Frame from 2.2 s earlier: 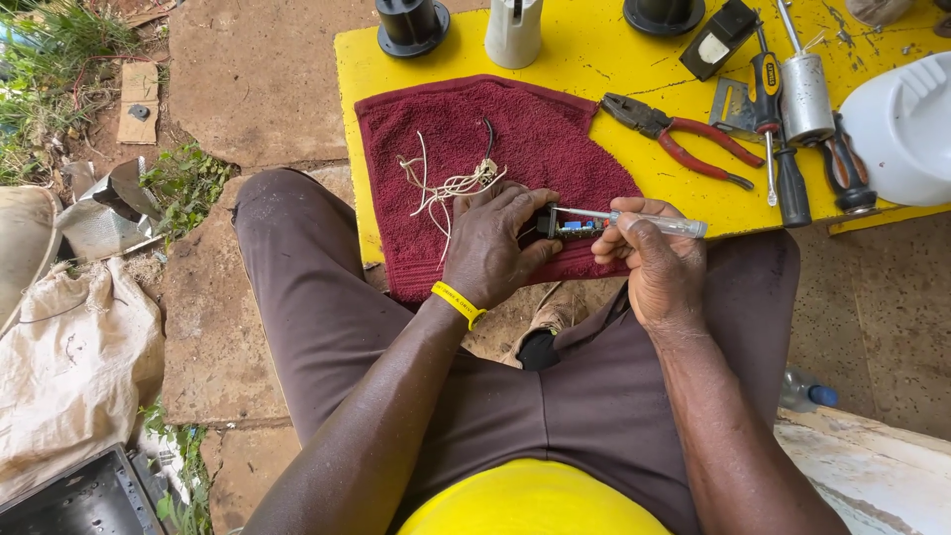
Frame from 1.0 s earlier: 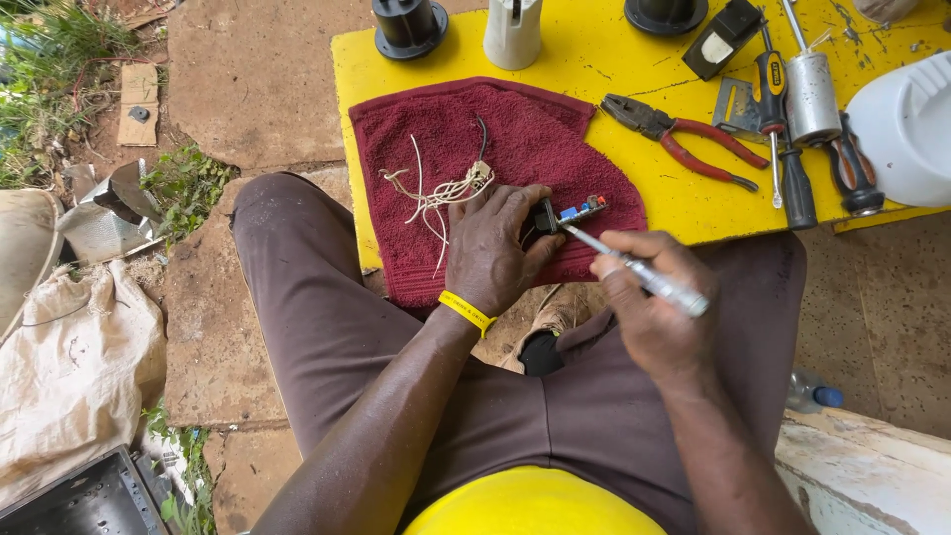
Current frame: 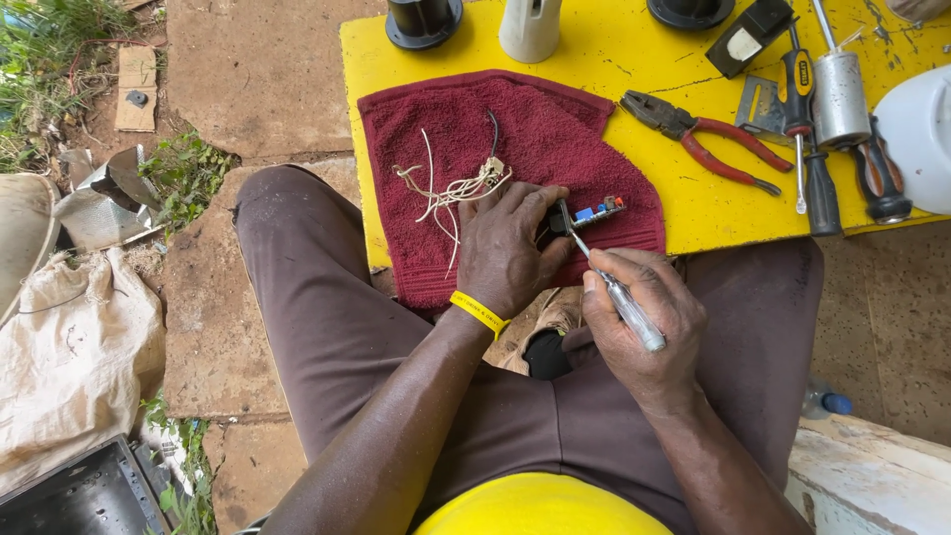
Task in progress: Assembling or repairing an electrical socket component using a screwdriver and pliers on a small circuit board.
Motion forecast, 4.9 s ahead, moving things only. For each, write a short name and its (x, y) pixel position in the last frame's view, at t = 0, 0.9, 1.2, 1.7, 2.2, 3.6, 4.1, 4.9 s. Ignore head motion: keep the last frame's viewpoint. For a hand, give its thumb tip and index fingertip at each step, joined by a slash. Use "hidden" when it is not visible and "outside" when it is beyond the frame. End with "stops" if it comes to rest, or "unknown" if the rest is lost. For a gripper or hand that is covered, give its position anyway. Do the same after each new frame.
clear-handled tester screwdriver: (617, 291) (610, 278) (617, 283) (607, 258) (603, 252) (621, 276) stops
right hand: (592, 270)/(593, 253) (587, 262)/(589, 247) (590, 261)/(590, 247) (579, 239)/(583, 224) (580, 238)/(583, 221) (590, 255)/(592, 241) (590, 247)/(590, 231) (592, 254)/(593, 240)

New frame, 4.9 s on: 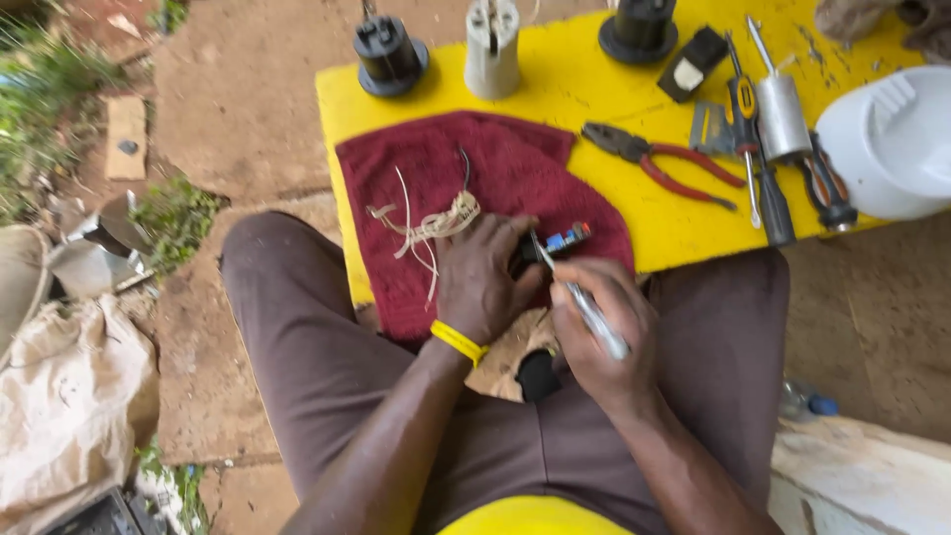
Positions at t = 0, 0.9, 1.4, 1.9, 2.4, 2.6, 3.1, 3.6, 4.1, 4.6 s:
clear-handled tester screwdriver: (580, 299) (631, 302) (599, 315) (591, 315) (586, 311) (584, 319) (582, 305) (575, 291) (584, 309) (582, 306)
right hand: (554, 281)/(554, 268) (602, 291)/(601, 279) (563, 294)/(581, 292) (556, 287)/(567, 290) (552, 289)/(564, 289) (547, 289)/(561, 287) (548, 277)/(561, 278) (547, 273)/(557, 273) (549, 280)/(563, 277) (549, 280)/(562, 279)

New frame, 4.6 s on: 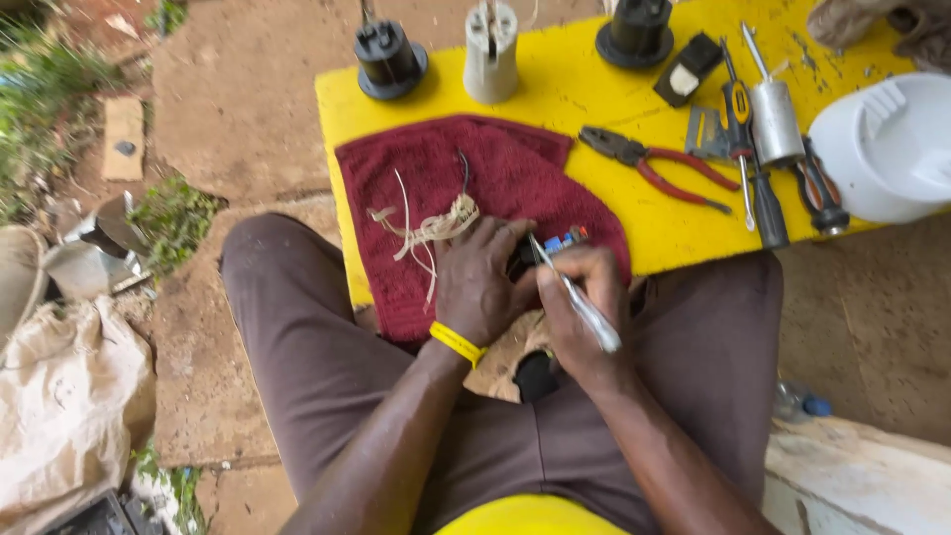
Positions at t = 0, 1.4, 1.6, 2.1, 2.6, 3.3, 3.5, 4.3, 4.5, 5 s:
clear-handled tester screwdriver: (574, 294) (578, 306) (568, 285) (568, 288) (564, 285) (622, 271) (621, 265) (585, 298) (580, 298) (570, 307)
right hand: (540, 269)/(554, 268) (542, 280)/(552, 279) (536, 263)/(549, 263) (538, 267)/(551, 267) (537, 265)/(546, 266) (600, 253)/(601, 258) (614, 246)/(603, 249) (544, 275)/(546, 269) (544, 275)/(543, 266) (541, 277)/(538, 276)

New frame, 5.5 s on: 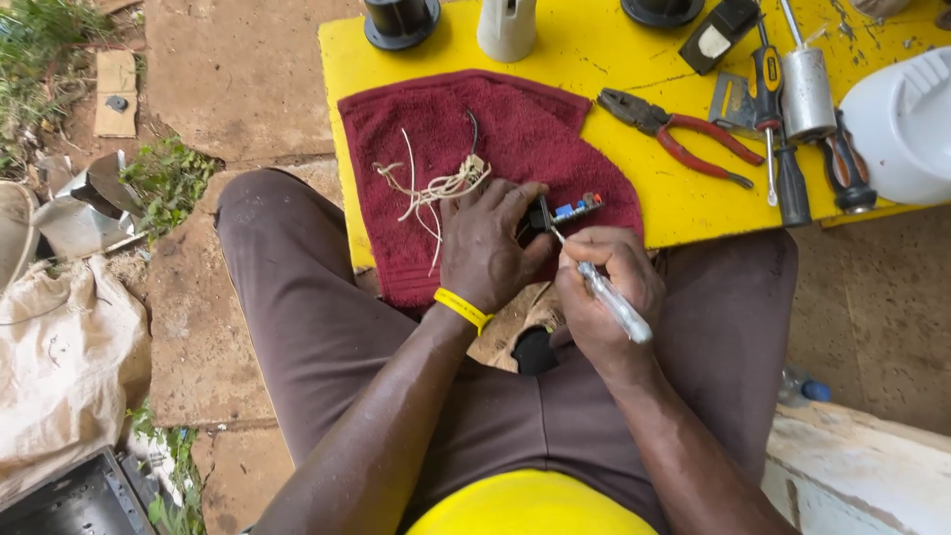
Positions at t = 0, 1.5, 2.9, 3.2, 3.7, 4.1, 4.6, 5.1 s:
clear-handled tester screwdriver: (599, 284) (593, 297) (588, 288) (588, 278) (581, 254) (601, 290) (593, 281) (583, 275)
right hand: (568, 251)/(566, 247) (561, 260)/(559, 255) (557, 246)/(555, 245) (556, 237)/(553, 234) (554, 225)/(551, 223) (560, 249)/(561, 249) (559, 252)/(558, 242) (555, 242)/(554, 234)

